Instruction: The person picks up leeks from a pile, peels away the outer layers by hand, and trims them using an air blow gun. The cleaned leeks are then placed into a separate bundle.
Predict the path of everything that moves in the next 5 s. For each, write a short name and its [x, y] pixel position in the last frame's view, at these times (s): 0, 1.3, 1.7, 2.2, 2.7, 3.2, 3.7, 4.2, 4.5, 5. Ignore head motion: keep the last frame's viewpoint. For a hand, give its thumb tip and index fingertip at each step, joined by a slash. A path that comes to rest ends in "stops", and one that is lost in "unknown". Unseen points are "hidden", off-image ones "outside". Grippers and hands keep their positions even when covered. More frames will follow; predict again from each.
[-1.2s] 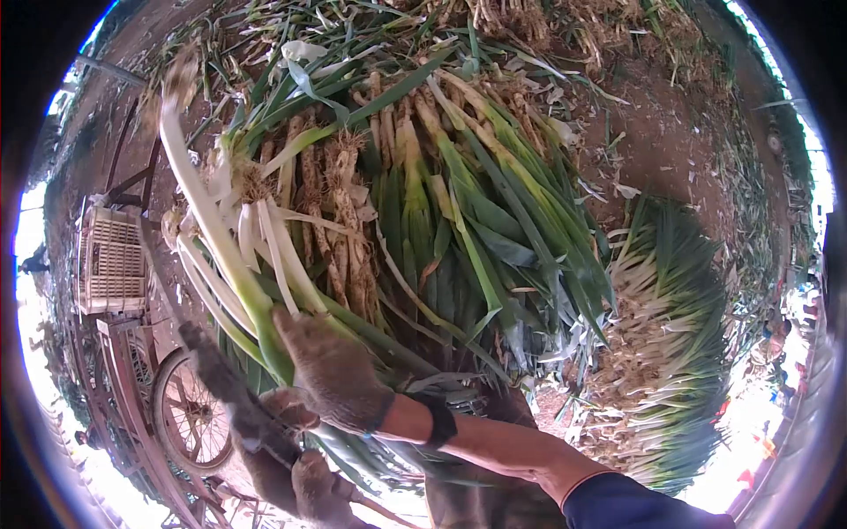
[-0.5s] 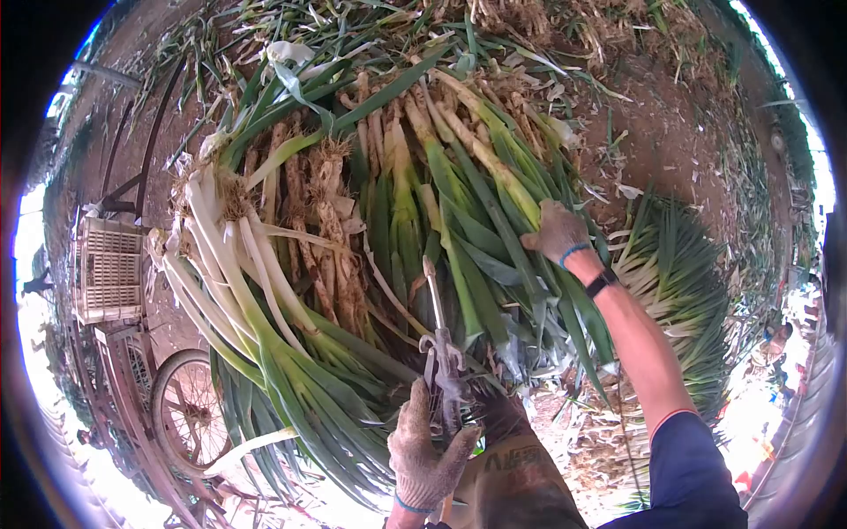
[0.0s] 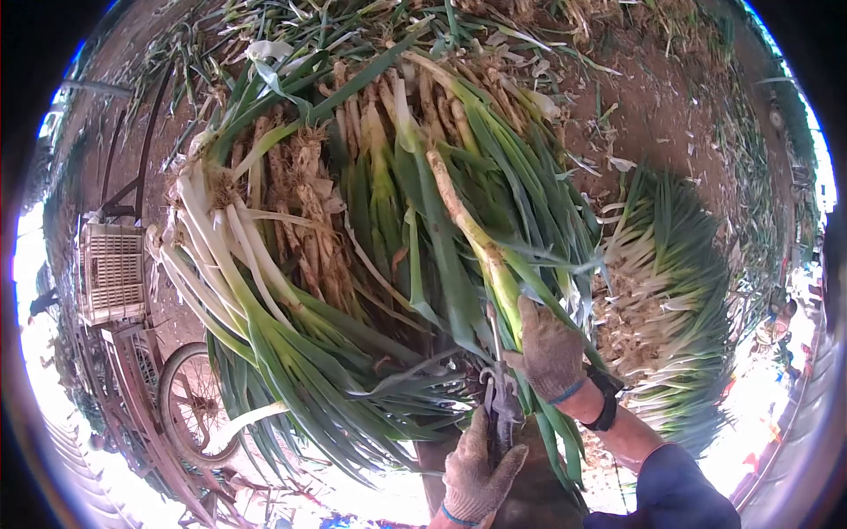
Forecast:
metal air blow gun: [500, 394] [496, 238] [475, 318] [273, 367] [430, 322] [495, 372] [483, 291] [512, 278] [497, 247] [245, 366]
leek with green leaves: [500, 278] [554, 288] [531, 238] [282, 325] [282, 325] [282, 325] [282, 325] [282, 325] [282, 325] hidden
thick leek with green leaves: [500, 142] [500, 142] [500, 142] [500, 142] [497, 130] [506, 275] [516, 318] [558, 306] [567, 300] [351, 288]
left hand: [524, 447]/[478, 408] [510, 268]/[510, 272] [471, 388]/[452, 334] [327, 393]/[263, 360] [466, 376]/[410, 331] [517, 424]/[474, 387] [499, 327]/[486, 314] [526, 310]/[513, 313] [510, 268]/[508, 270] [302, 437]/[260, 376]
right hand: [507, 355]/[524, 301] [570, 338]/[556, 305] [536, 350]/[520, 241] [406, 211]/[411, 180] [497, 156]/[511, 128] [530, 339]/[541, 321] [550, 389]/[558, 361] [574, 385]/[569, 351] [586, 379]/[572, 351] [403, 433]/[398, 354]

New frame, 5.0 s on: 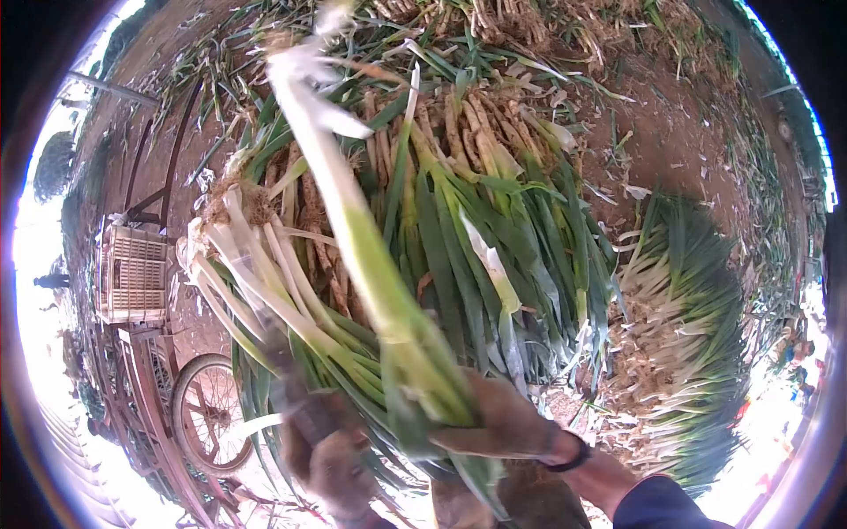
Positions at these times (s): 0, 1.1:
metal air blow gun: [285, 370] [453, 355]
thick leek with green leaves: [390, 304] [302, 329]
left hand: [337, 438]/[298, 381] [470, 406]/[432, 368]
right hand: [431, 438]/[429, 367] [467, 276]/[480, 239]

